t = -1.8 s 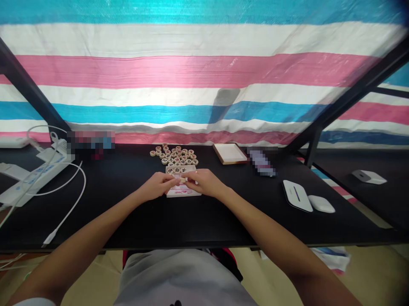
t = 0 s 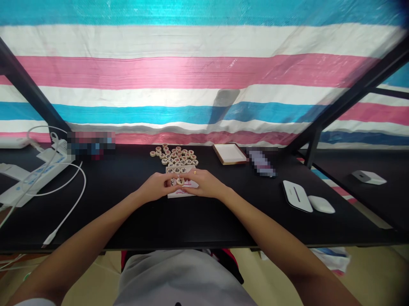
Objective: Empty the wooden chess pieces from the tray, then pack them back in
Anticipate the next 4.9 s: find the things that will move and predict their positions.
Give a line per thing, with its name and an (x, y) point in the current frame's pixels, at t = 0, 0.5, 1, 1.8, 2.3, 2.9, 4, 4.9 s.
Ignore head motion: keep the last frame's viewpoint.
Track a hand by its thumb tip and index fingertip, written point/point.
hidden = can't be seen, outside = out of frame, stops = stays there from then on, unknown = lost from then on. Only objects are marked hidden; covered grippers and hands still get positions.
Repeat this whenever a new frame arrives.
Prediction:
round wooden chess piece: (181, 181) (181, 181) (183, 184) (176, 190) (171, 194) stops
left hand: (179, 187)/(181, 181) (180, 187)/(181, 180) (177, 187)/(179, 182) (181, 195)/(182, 195) (182, 196)/(178, 197) (162, 168)/(163, 167) (162, 170)/(161, 169) (162, 170)/(160, 171)
right hand: (183, 189)/(178, 178) (184, 187)/(180, 179) (184, 190)/(184, 185) (186, 182)/(184, 182) (193, 171)/(186, 164) (192, 168)/(189, 165) stops

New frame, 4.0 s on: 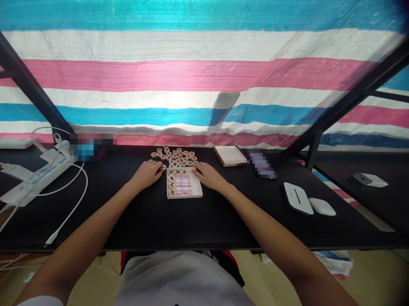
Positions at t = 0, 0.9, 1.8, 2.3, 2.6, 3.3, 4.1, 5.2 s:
left hand: (163, 171)/(162, 170) (163, 171)/(161, 172) (164, 171)/(164, 166) (166, 171)/(170, 168) (167, 171)/(172, 168) (171, 174)/(174, 172) (170, 175)/(177, 171) (172, 173)/(178, 171)

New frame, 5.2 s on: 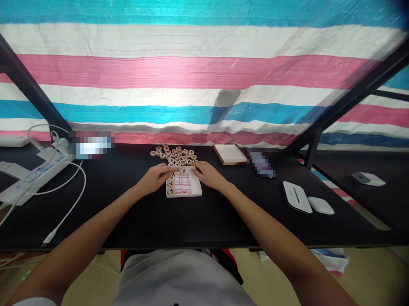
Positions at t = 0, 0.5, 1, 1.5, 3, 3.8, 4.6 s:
round wooden chess piece: hidden hidden (177, 174) (181, 177) hidden (177, 191) (178, 192)
left hand: (172, 172)/(177, 170) (172, 170)/(175, 170) (177, 175)/(179, 170) (181, 179)/(181, 176) (179, 187)/(179, 185) (180, 197)/(182, 195) (165, 169)/(167, 166)
right hand: (193, 170)/(189, 166) (193, 169)/(189, 166) (182, 181)/(180, 175) (181, 183)/(179, 177) (195, 167)/(192, 164) stops

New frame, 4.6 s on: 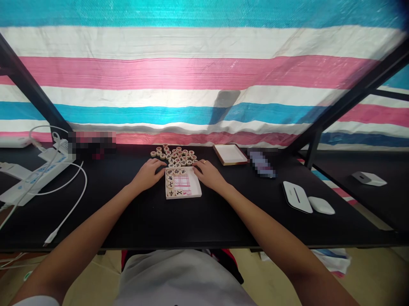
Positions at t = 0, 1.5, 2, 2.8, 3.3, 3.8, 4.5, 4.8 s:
left hand: (165, 169)/(168, 167) (164, 170)/(164, 166) (176, 182)/(177, 176) (177, 180)/(178, 172) (175, 178)/(177, 174) (173, 174)/(175, 169) (175, 173)/(174, 167) (175, 179)/(178, 179)

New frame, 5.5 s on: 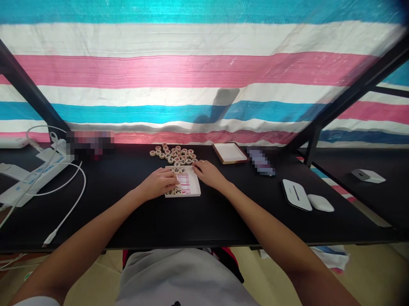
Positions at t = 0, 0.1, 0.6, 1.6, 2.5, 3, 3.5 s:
left hand: (177, 186)/(179, 188) (178, 188)/(179, 190) (170, 175)/(174, 173) (160, 169)/(170, 160) (162, 170)/(163, 166) stops

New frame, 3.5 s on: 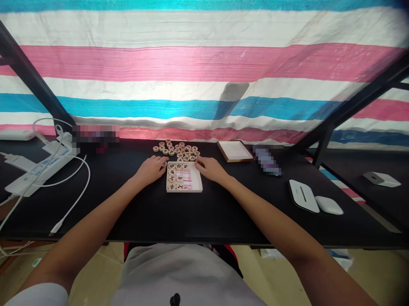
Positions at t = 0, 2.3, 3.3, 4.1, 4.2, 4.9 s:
left hand: (166, 167)/(168, 160) (188, 233)/(216, 236) (181, 175)/(182, 176) (166, 158)/(170, 157) (162, 157)/(166, 152) (165, 162)/(167, 160)

